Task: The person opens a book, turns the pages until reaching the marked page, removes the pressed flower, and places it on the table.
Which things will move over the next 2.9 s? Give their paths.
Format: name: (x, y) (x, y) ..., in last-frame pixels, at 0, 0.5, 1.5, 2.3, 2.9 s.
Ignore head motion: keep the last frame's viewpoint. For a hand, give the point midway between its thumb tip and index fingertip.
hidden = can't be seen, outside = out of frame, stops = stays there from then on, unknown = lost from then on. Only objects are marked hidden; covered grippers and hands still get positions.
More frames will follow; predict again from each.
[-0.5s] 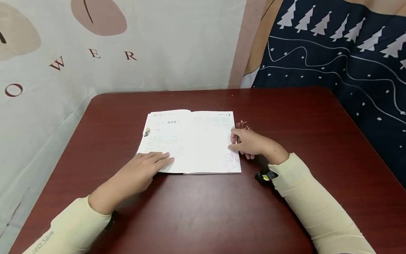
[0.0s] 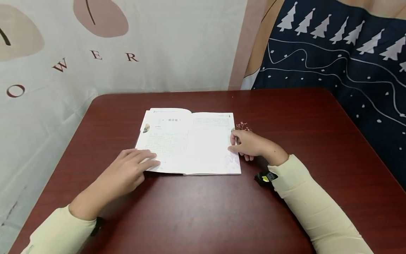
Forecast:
white paperback book: (189, 143) (189, 142) (188, 141) (200, 141) (212, 139)
left hand: (143, 167) (136, 156) (137, 147) (174, 136) (216, 149)
right hand: (226, 148) (227, 148) (226, 148) (231, 142) (240, 132)

